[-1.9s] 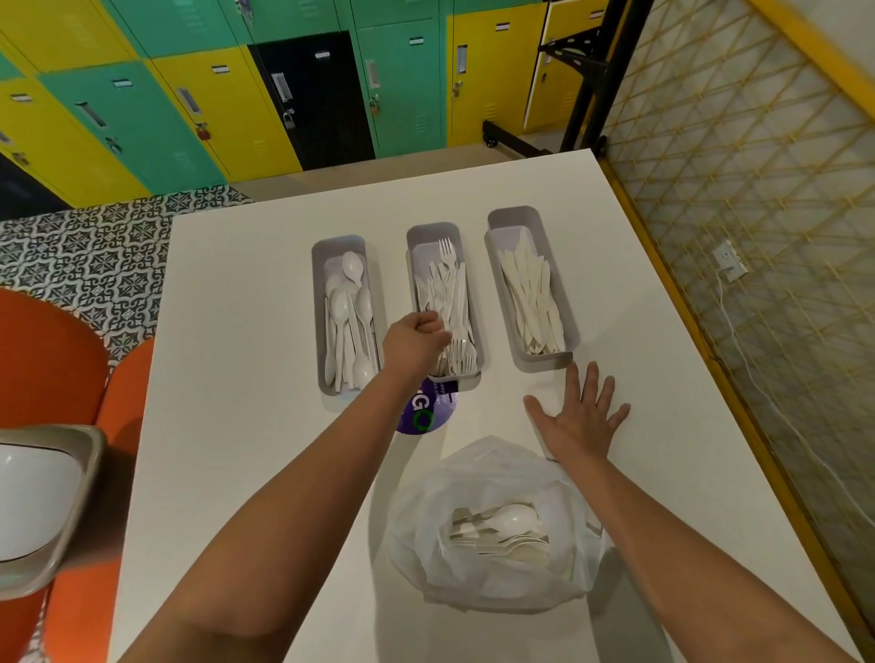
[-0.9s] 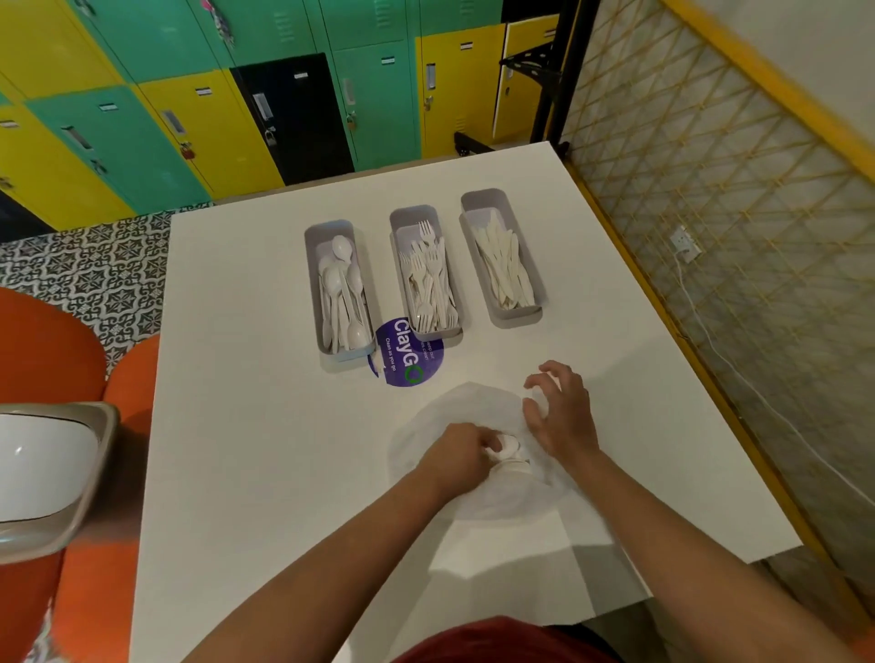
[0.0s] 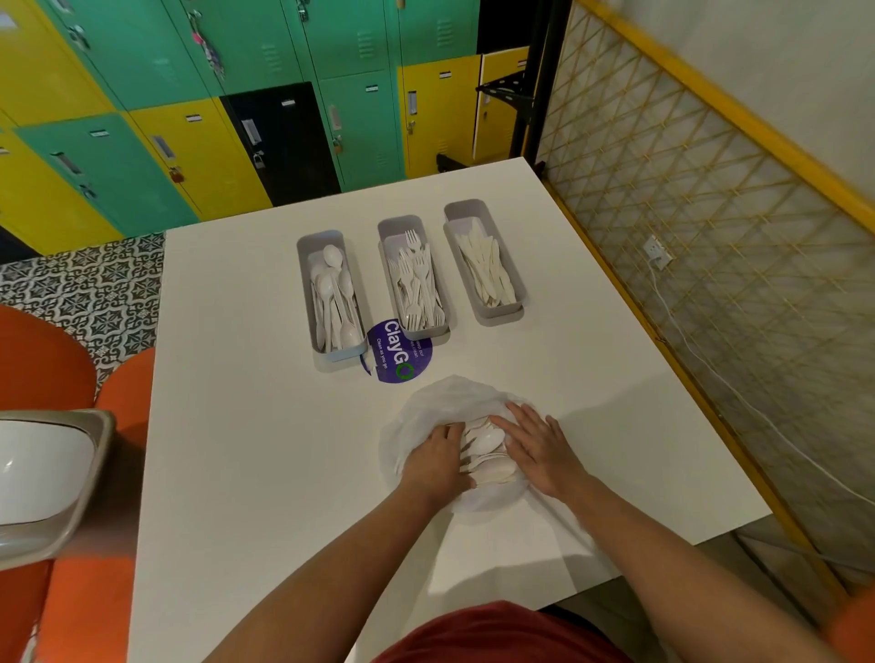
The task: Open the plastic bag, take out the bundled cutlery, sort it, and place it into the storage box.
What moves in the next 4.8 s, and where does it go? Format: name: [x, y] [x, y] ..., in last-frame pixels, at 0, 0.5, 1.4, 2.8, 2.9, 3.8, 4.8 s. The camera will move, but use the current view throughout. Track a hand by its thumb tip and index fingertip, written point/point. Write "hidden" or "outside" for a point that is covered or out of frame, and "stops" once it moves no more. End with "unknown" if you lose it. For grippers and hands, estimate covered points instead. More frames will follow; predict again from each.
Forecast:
white plastic bag: [468, 443] [465, 443] [461, 443] [470, 451] [470, 453] [463, 465] [463, 465]
bunch of white spoons and forks: hidden [474, 446] [469, 443] [442, 383] [430, 372] [395, 365] [320, 339]
left hand: [475, 480]/[462, 418] [472, 468]/[454, 429] [461, 471]/[444, 442] [448, 397]/[448, 406] [441, 386]/[447, 393] [411, 384]/[415, 367] [330, 342]/[335, 339]
right hand: [513, 440]/[493, 414] [511, 449]/[499, 407] [518, 409]/[509, 408] [503, 413]/[498, 401] [493, 402]/[489, 393] [424, 400]/[427, 420] [373, 321]/[392, 341]

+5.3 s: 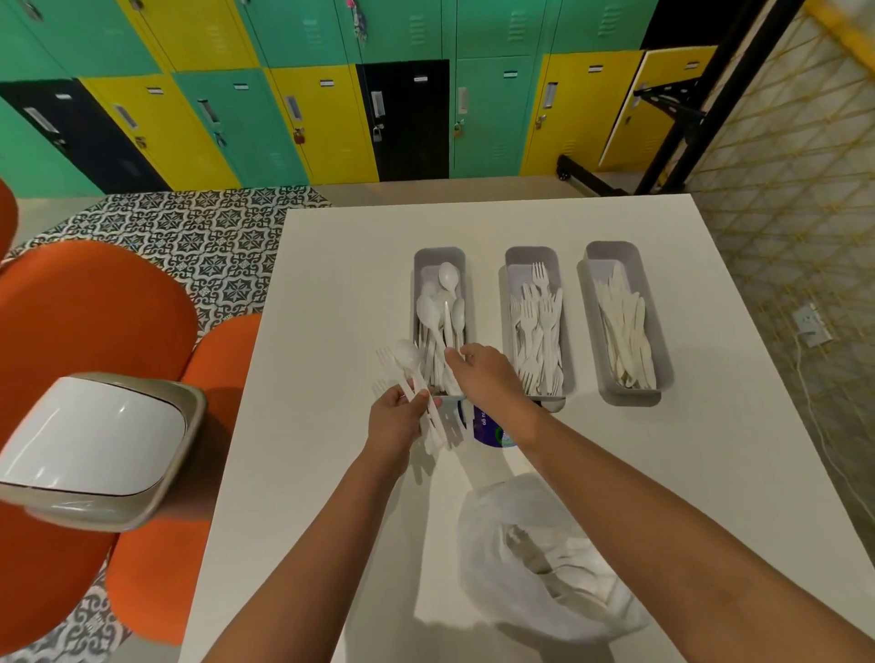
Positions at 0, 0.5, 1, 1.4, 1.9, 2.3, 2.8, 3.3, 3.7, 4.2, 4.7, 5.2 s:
white plastic bag: [547, 563] [547, 563] [547, 563] [547, 563] [547, 563] [547, 563] [547, 563] [547, 563] [547, 563] [547, 563] [547, 563] [554, 528]
bunch of white spoons and forks: [414, 387] [426, 383] [414, 376] [408, 378] [413, 379] [436, 379] [465, 377] [515, 328] [518, 295] [525, 311] hidden hidden
white plastic fork: hidden hidden hidden hidden hidden hidden [528, 359] [551, 334] [541, 306] [546, 318] hidden hidden
left hand: [424, 391]/[427, 388] [436, 391]/[438, 389] [423, 395]/[433, 399] [426, 399]/[431, 390] [425, 392]/[431, 388] [445, 391]/[456, 387] [474, 414]/[488, 391] [513, 357]/[524, 349] [519, 316]/[520, 310] [515, 324]/[515, 317] [554, 459]/[571, 454] [554, 590]/[560, 548]
right hand: [444, 346]/[446, 370] [436, 418]/[441, 403] [461, 392]/[467, 399] [455, 362]/[466, 368] [432, 397]/[438, 405] [447, 424]/[458, 413] [530, 396]/[528, 394] [558, 352]/[574, 365] [543, 315]/[558, 328] [554, 321]/[561, 342] [587, 443]/[589, 448] [598, 591]/[587, 543]

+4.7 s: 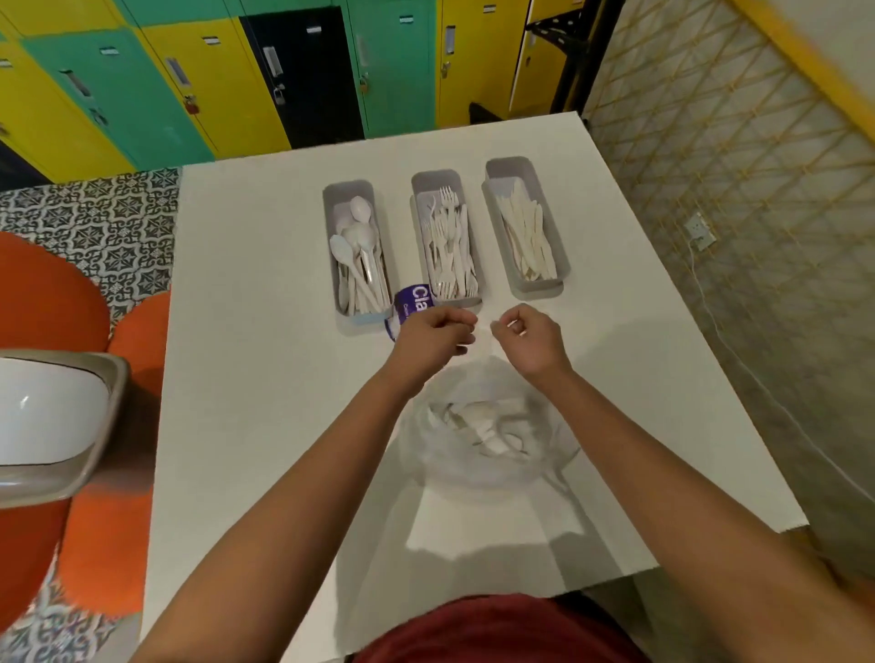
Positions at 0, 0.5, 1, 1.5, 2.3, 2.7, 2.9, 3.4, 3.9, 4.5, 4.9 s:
white plastic bag: [485, 427] [487, 418] [499, 422] [505, 425] [517, 453] [509, 453] stops
bunch of white plastic cutlery: hidden hidden [524, 446] [528, 449] [486, 393] [452, 373] [432, 358] [399, 350] [414, 324] [440, 284] [443, 280]
white plastic knife: hidden hidden hidden hidden hidden hidden [467, 360] [442, 350] [494, 302] [542, 229] [530, 218]
left hand: [464, 338]/[478, 330] [487, 459]/[491, 427] [528, 476]/[501, 416] [529, 469]/[521, 442] [481, 365]/[487, 364] [459, 357]/[462, 351] [467, 376]/[470, 350] [425, 356]/[429, 345] [431, 324]/[435, 327] [459, 295]/[454, 287] [465, 284]/[460, 282]
right hand: [496, 326]/[499, 330] [524, 451]/[512, 417] [548, 468]/[536, 397] [556, 470]/[544, 392] [534, 396]/[518, 389] [482, 401]/[482, 400] [483, 390]/[477, 394] [466, 373]/[452, 371] [508, 342]/[509, 341] [539, 249]/[557, 261] [527, 230]/[536, 239]

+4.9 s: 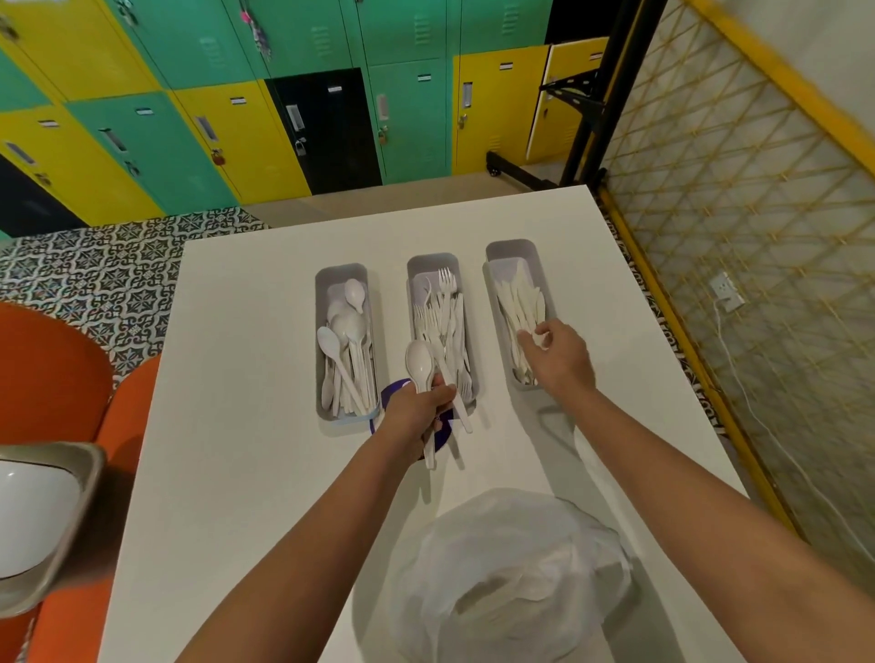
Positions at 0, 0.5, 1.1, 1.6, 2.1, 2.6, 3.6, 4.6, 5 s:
bunch of white plastic cutlery: [428, 387] [421, 387] [396, 384] [394, 385] [392, 390] [342, 385] [301, 382] [325, 348] [318, 318]
white plastic fork: hidden [450, 381] [445, 319] hidden hidden hidden hidden hidden hidden
white plastic spoon: hidden hidden hidden hidden [406, 375] [376, 350] hidden hidden hidden
white plastic spoon: hidden hidden hidden hidden hidden hidden [327, 354] [362, 307] [359, 304]
left hand: [451, 393]/[446, 390] [443, 388]/[440, 385] [407, 389]/[414, 389] [396, 386]/[412, 385] [398, 385]/[411, 382] [351, 395]/[357, 384] [318, 379]/[334, 389] [322, 361]/[333, 364] [322, 338]/[332, 339]
right hand: [522, 331]/[533, 339] [452, 404]/[459, 408] [441, 332]/[457, 355] [427, 365]/[445, 390] [417, 417]/[420, 420] [391, 384]/[389, 395] [330, 402]/[330, 409] [370, 337]/[369, 354] [369, 324]/[375, 337]

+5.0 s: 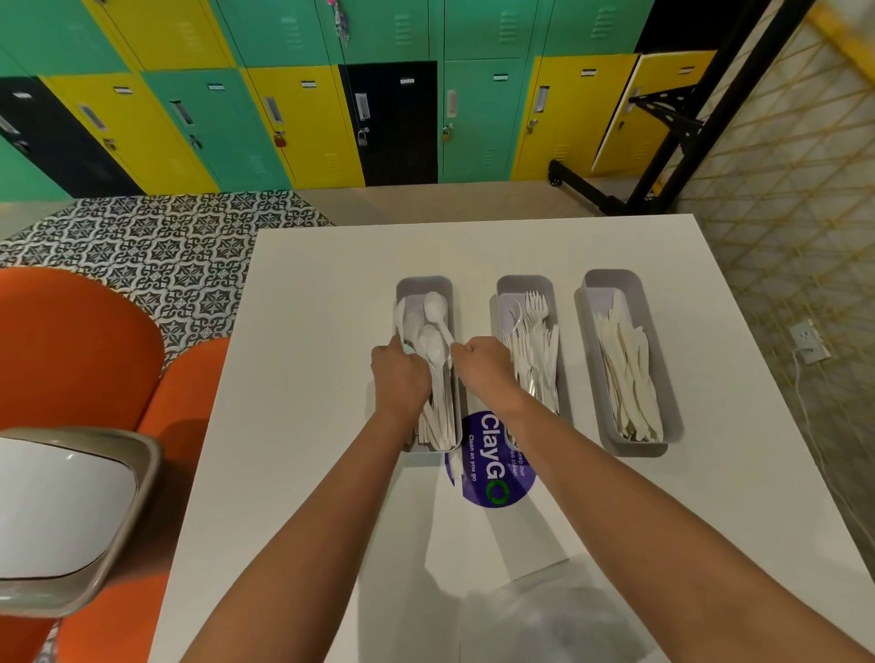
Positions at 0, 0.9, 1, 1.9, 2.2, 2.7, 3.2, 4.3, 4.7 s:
white plastic bag: [554, 618] [554, 618] [554, 618] [554, 558] [550, 541] [543, 545] [537, 554] [552, 591] [548, 588]
bunch of mixed white cutlery: hidden hidden hidden hidden hidden outside outside [506, 573] [476, 541]
left hand: [407, 359]/[414, 360] [422, 388]/[421, 371] [425, 409]/[429, 391] outside outside/[573, 610] outside/[581, 614] outside/[551, 653] [546, 599]/[554, 601] [512, 566]/[516, 554]
right hand: [458, 349]/[470, 368] [468, 412]/[476, 422] [475, 435]/[479, 442] outside outside/[625, 610] outside/[628, 616] outside/[633, 621] [600, 656]/outside outside

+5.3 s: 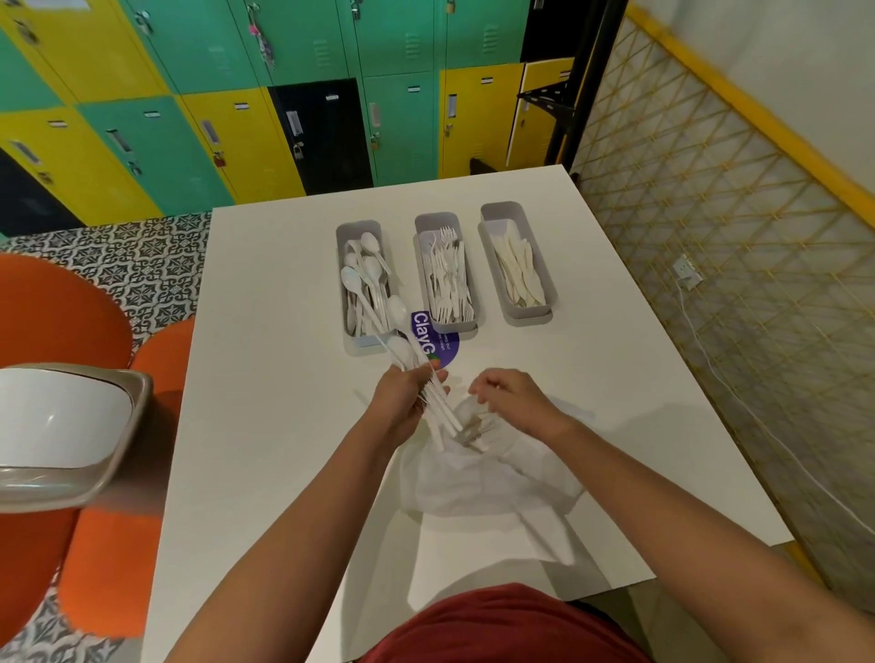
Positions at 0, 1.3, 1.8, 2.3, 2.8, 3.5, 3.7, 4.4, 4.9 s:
bunch of mixed white cutlery: [414, 362] [352, 351] [347, 342] [337, 325] [341, 311] [358, 310] [364, 308] [383, 314] [384, 306]
white plastic spoon: hidden [397, 302] [374, 275] [363, 256] hidden hidden hidden hidden hidden
white plastic fork: hidden hidden hidden hidden hidden [402, 285] [434, 260] [441, 227] hidden
left hand: [433, 371]/[438, 363] [360, 343]/[358, 345] [359, 336]/[359, 339] [341, 315]/[346, 317] [340, 300]/[345, 291] [368, 305]/[370, 298] [374, 304]/[378, 304] [395, 303]/[403, 299] [389, 293]/[400, 293]
right hand: [477, 387]/[467, 394] [406, 337]/[400, 330] [380, 282]/[381, 290] [367, 243]/[379, 258] [354, 303]/[363, 315] [416, 300]/[406, 299] [446, 278]/[437, 281] [447, 229]/[451, 241] [405, 281]/[407, 293]

